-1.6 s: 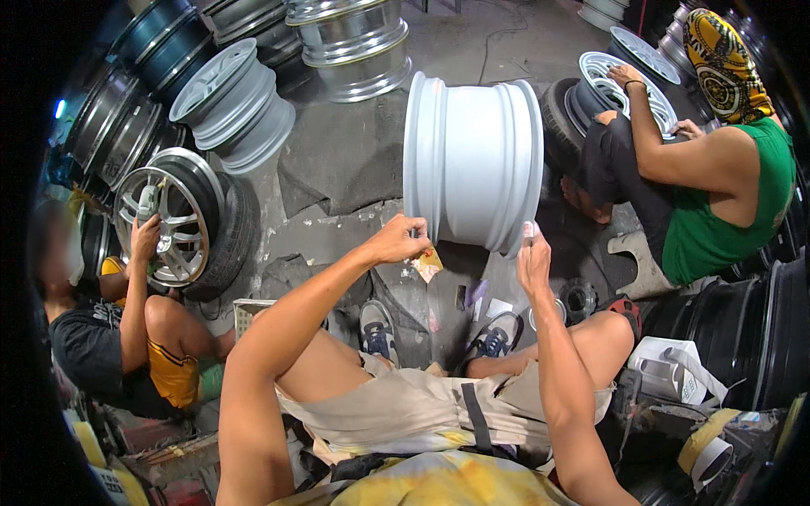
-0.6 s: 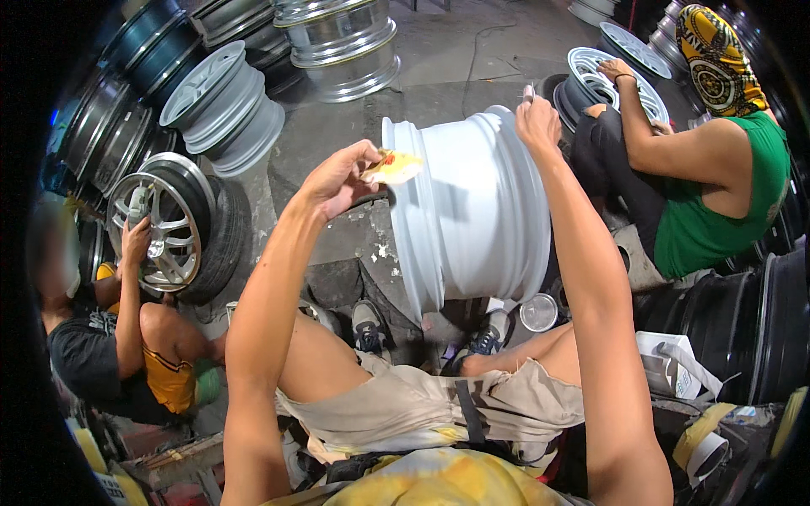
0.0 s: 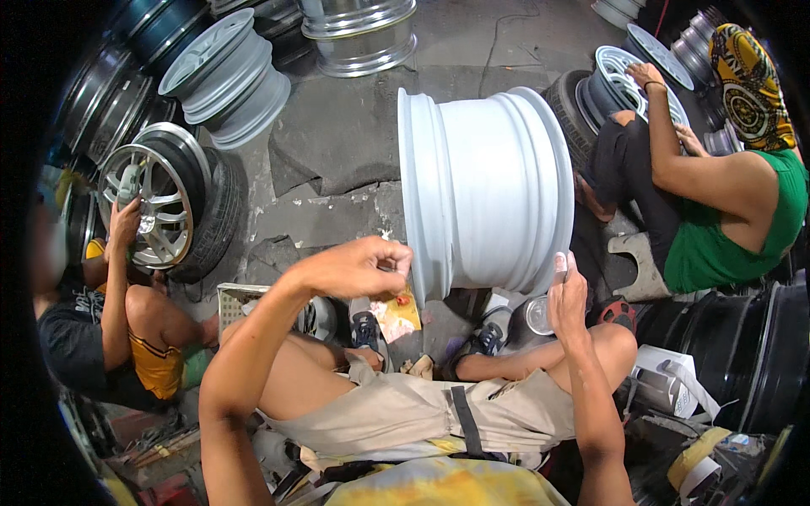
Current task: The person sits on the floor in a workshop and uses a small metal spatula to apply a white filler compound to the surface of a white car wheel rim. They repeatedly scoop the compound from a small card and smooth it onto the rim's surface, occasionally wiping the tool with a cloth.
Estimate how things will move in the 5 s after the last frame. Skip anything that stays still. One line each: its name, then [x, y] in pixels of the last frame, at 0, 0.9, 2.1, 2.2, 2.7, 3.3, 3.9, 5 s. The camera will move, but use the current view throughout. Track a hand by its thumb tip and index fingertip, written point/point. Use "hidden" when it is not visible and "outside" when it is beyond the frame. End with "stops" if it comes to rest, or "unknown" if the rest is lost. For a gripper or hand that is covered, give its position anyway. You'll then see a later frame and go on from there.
small yellow card with filler: [397, 314] [379, 276] [397, 153] [383, 139] [406, 145] [414, 150] [413, 150] [400, 146]
small metal spatula: [584, 140] [611, 256] [481, 254] [494, 264] [469, 251] [458, 266] [463, 268] [480, 253]
left hand: [402, 290]/[390, 288] [383, 247]/[372, 241] [375, 135]/[372, 140] [360, 127]/[355, 132] [385, 136]/[389, 140] [395, 140]/[396, 144] [393, 140]/[392, 144] [383, 130]/[379, 134]
right hand: [561, 257]/[559, 256] [615, 234]/[605, 215] [478, 248]/[455, 217] [488, 261]/[468, 233] [467, 249]/[444, 210] [466, 250]/[444, 219] [471, 258]/[448, 224] [479, 252]/[450, 215]

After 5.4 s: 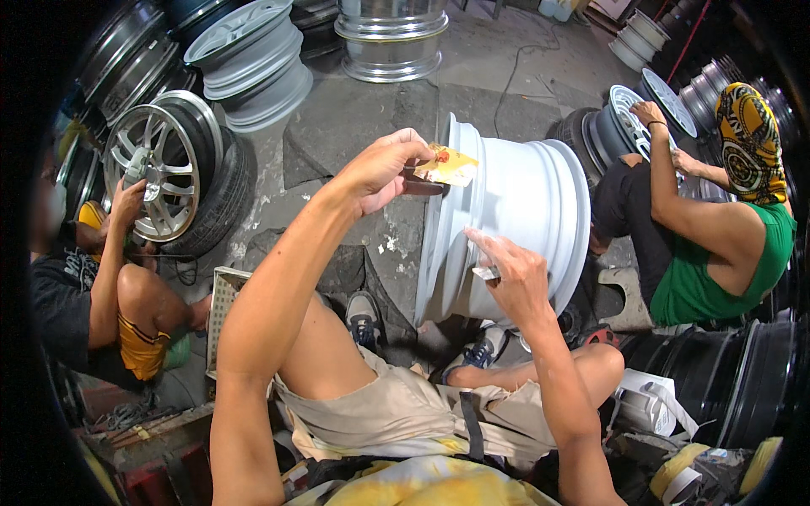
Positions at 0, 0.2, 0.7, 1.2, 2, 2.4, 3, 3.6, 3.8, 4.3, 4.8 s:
white wheel rim: [504, 225] [503, 225] [503, 226] [506, 223] [513, 226] [513, 220] [510, 214] [511, 217] [512, 216] [509, 200] [500, 181]
small yellow card with filler: [447, 166] [448, 167] [451, 166] [452, 165] [454, 156] [469, 127] [468, 120] [469, 124] [468, 121] [463, 87] [445, 165]
small metal spatula: [485, 272] [480, 280] [475, 277] [479, 266] [469, 277] [603, 290] [569, 237] [562, 244] [560, 237] [580, 278] [564, 258]
left hand: [432, 151]/[429, 152] [433, 152]/[428, 154] [434, 150]/[431, 155] [434, 149]/[430, 156] [433, 144]/[432, 149] [449, 114]/[444, 122] [450, 110]/[442, 117] [454, 113]/[445, 119] [451, 111]/[442, 117] [450, 81]/[448, 82] [434, 146]/[427, 146]
right hand: [484, 270]/[472, 231] [485, 271]/[470, 234] [487, 267]/[467, 234] [488, 263]/[473, 225] [481, 273]/[470, 242] [596, 266]/[601, 250] [571, 231]/[565, 207] [576, 240]/[567, 214] [575, 236]/[566, 209] [570, 262]/[587, 245] [557, 242]/[569, 231]

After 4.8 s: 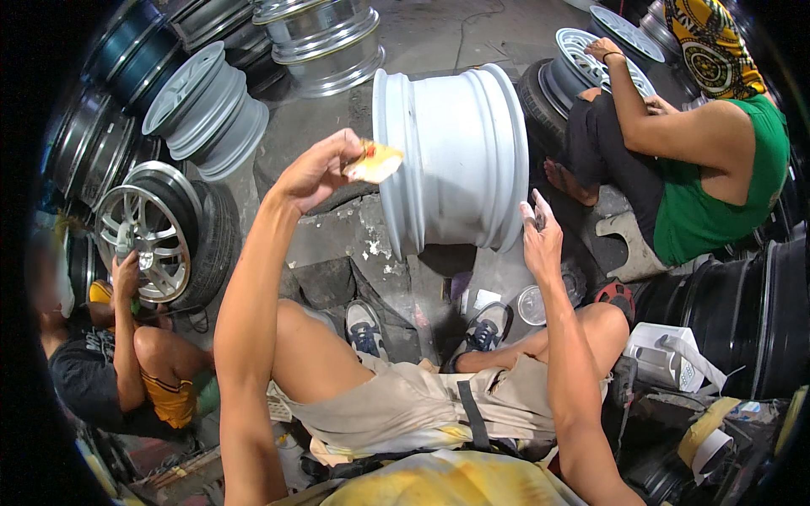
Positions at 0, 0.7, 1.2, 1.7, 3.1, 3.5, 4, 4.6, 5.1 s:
white wheel rim: [451, 159] [453, 163] [453, 171] [456, 173] [463, 183] [466, 179] [467, 174] [451, 173] [456, 167]
small yellow card with filler: [375, 163] [386, 235] [378, 294] [377, 319] hidden hidden hidden [387, 145] [395, 140]
small metal spatula: [539, 220] [543, 232] [566, 245] [560, 243] [553, 240] [558, 230] [565, 220] [565, 216] [563, 203]
left hand: [357, 148]/[352, 151] [383, 212]/[373, 213] [379, 277]/[375, 272] [380, 307]/[379, 299] [437, 244]/[443, 229] [437, 248]/[443, 239] [438, 242]/[446, 233] [373, 130]/[371, 136] [375, 126]/[374, 134]
right hand: [525, 206]/[539, 191] [527, 219]/[536, 205] [548, 227]/[559, 211] [547, 230]/[550, 217] [539, 232]/[534, 222] [544, 222]/[538, 217] [549, 215]/[545, 215] [548, 201]/[553, 180] [549, 191]/[554, 174]

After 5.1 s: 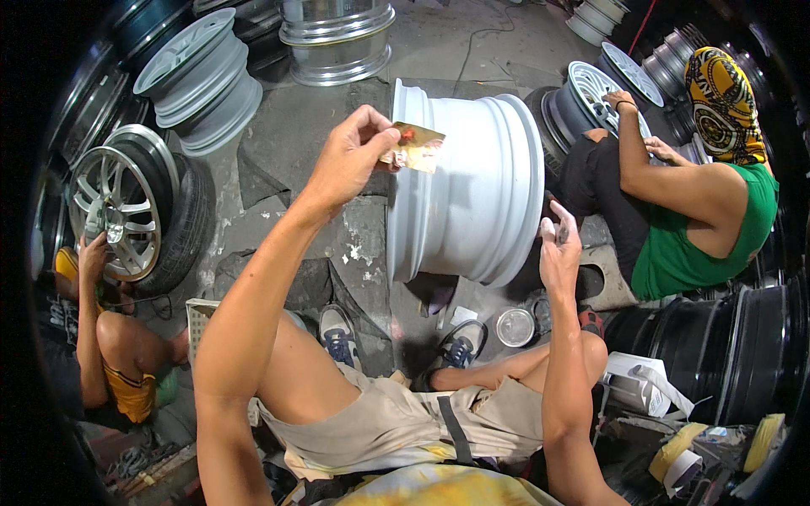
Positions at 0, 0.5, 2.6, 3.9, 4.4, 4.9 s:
white wheel rim: [467, 186] [466, 185] [459, 184] [456, 185] [459, 194] [457, 201]
small yellow card with filler: [415, 148] [425, 159] [424, 148] [420, 158] [393, 191] [394, 226]
small metal spatula: [559, 234] [567, 222] [512, 238] [511, 241] [506, 211] [454, 267]
left hand: [397, 129]/[393, 137] [408, 142]/[402, 148] [403, 138]/[401, 142] [398, 146]/[395, 151] [375, 174]/[366, 179] [388, 204]/[382, 207]
right hand: [549, 221]/[555, 204] [554, 206]/[565, 188] [528, 237]/[509, 205] [531, 241]/[511, 213] [499, 213]/[488, 192] [451, 262]/[422, 233]

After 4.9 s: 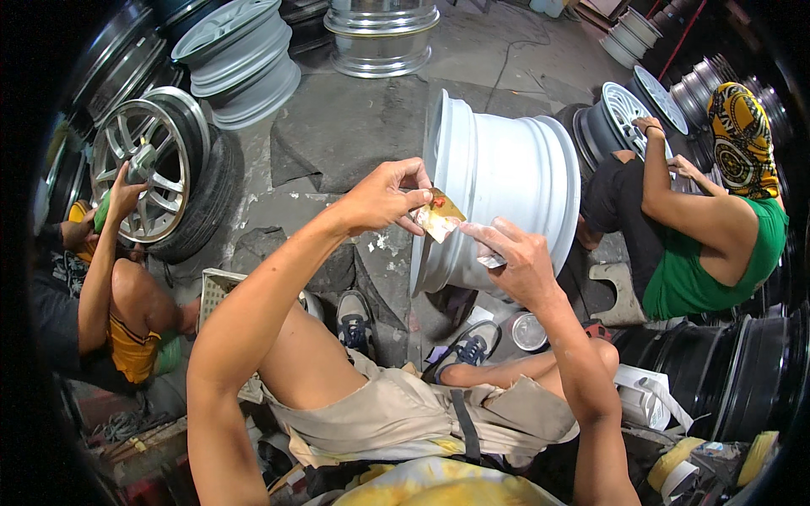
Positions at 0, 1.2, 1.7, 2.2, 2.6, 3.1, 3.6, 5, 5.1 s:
small yellow card with filler: [438, 215] [440, 229] [442, 227] [443, 225] [442, 223] [439, 219] [439, 223] [456, 204] [467, 189]
small metal spatula: [490, 261] [491, 234] [484, 240] [491, 238] [510, 216] [475, 265] [503, 244] [582, 225] [600, 238]
left hand: [434, 194]/[428, 196] [437, 208]/[429, 209] [437, 208]/[428, 209] [438, 206]/[429, 209] [439, 203]/[429, 205] [435, 199]/[427, 202] [435, 204]/[427, 205] [446, 190]/[436, 190] [456, 175]/[446, 176]
right hand: [486, 256]/[465, 224] [507, 238]/[488, 207] [502, 239]/[485, 209] [507, 242]/[488, 211] [513, 221]/[500, 192] [473, 265]/[455, 229] [502, 242]/[489, 213] [574, 217]/[581, 196] [594, 221]/[600, 207]

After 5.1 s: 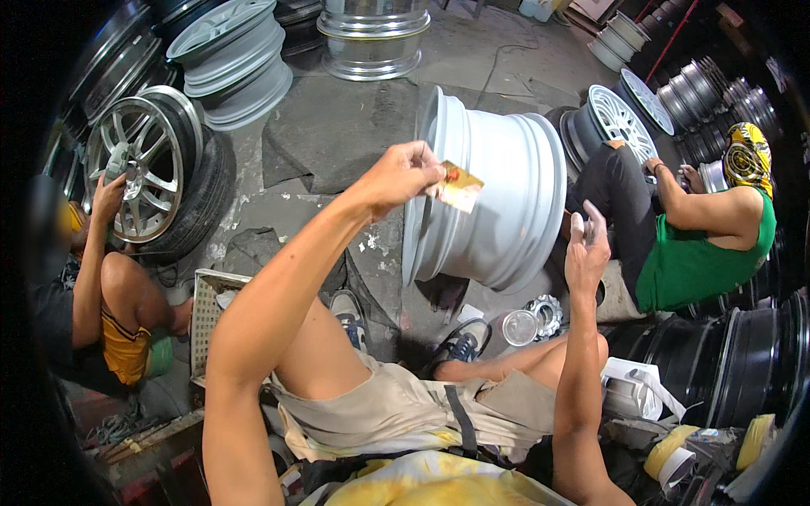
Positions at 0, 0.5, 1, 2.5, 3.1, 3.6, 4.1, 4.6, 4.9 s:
white wheel rim: [486, 194] [484, 172] [479, 169] [485, 207] [487, 191] stops
small yellow card with filler: [457, 186] [440, 189] [424, 251] [434, 232] [440, 179] [443, 178] [444, 182] stops
small metal spatula: [586, 233] [527, 245] [515, 249] [554, 245] [568, 234] [477, 204] [469, 218] [509, 230] [503, 224]
left hand: [446, 173]/[436, 174] [431, 173]/[425, 174] [421, 234]/[413, 230] [431, 210]/[424, 211] [430, 163]/[425, 161] [430, 162]/[426, 163] [429, 166]/[424, 167] stops
right hand: [580, 216]/[585, 204] [527, 238]/[522, 239] [515, 243]/[511, 245] [544, 231]/[555, 221] [556, 211]/[571, 197] [477, 206]/[467, 182] [482, 220]/[466, 198] [518, 231]/[509, 199] [518, 226]/[506, 193]

